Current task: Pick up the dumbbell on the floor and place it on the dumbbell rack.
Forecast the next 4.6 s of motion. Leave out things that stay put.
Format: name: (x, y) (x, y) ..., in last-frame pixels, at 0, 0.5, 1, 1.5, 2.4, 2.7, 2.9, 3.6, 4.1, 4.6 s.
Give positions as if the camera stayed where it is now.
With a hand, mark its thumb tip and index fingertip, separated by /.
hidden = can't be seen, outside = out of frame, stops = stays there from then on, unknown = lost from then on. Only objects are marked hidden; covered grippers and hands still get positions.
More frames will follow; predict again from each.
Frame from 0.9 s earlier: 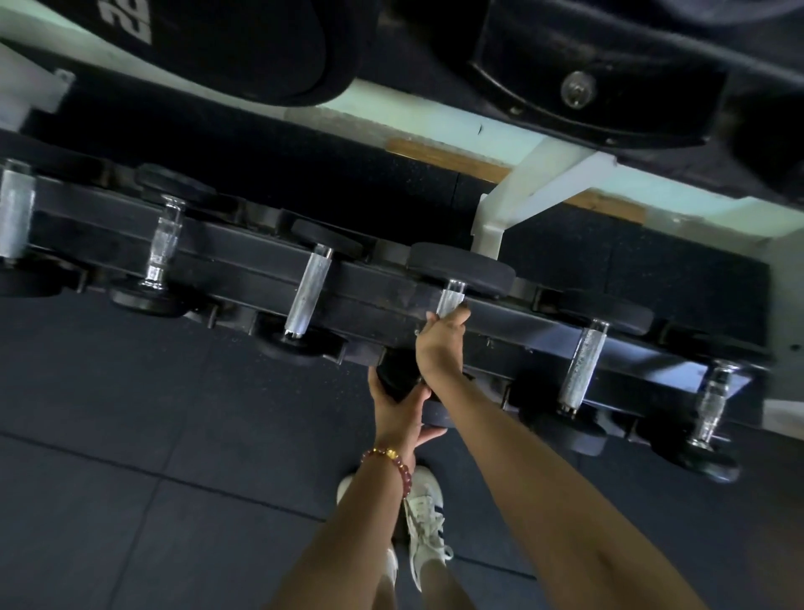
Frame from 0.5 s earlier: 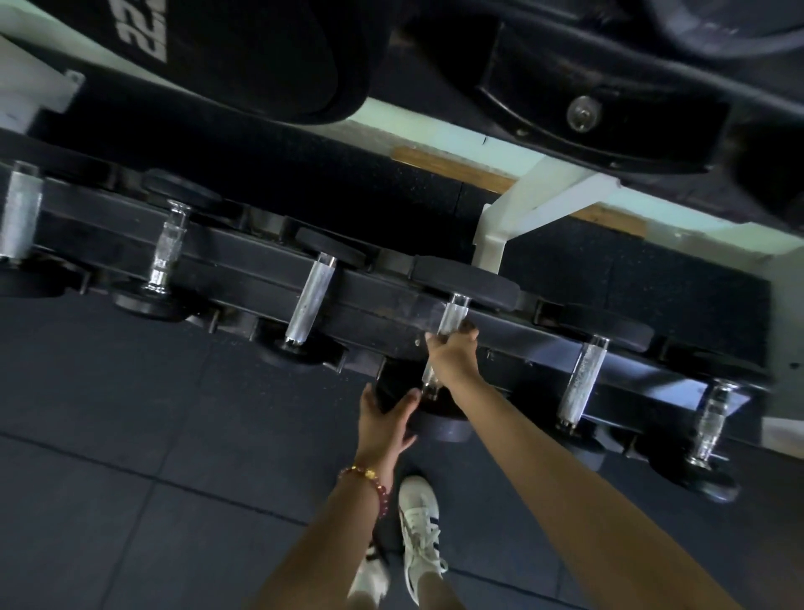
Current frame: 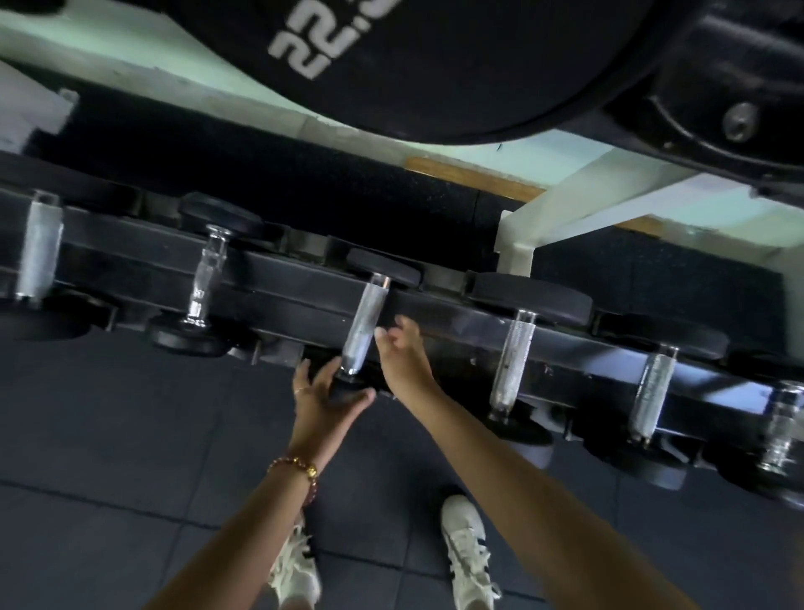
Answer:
left hand: (366, 394)/(337, 359) (351, 397)/(341, 380) (279, 352)/(271, 346) (191, 319)/(181, 311) (159, 331)/(160, 316) (9, 281)/outside (32, 295)/(32, 294) outside outside outside
right hand: (374, 328)/(387, 320) (350, 318)/(362, 312) (354, 337)/(363, 316) (201, 291)/(227, 281) (174, 278)/(221, 266) (94, 256)/(98, 238) (34, 241)/(79, 238) (4, 226)/(44, 221) outside outside

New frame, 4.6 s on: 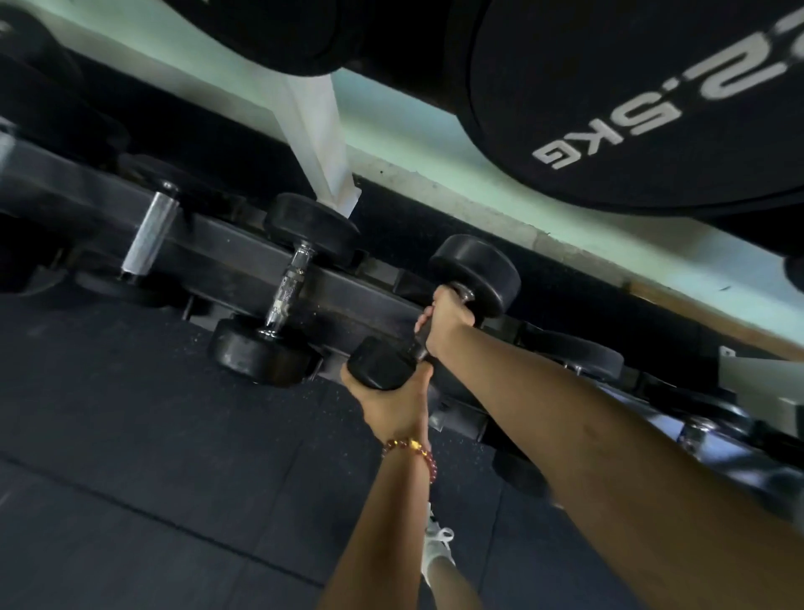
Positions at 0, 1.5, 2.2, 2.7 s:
black dumbbell with thick heads and dark metal handle: (435, 321) (423, 348) stops
left hand: (428, 366)/(357, 361) (404, 409)/(355, 404) (268, 330)/(218, 331) (260, 341)/(206, 338)
right hand: (429, 297)/(428, 303) (411, 341)/(426, 343) (293, 323)/(281, 281) (302, 325)/(278, 290)

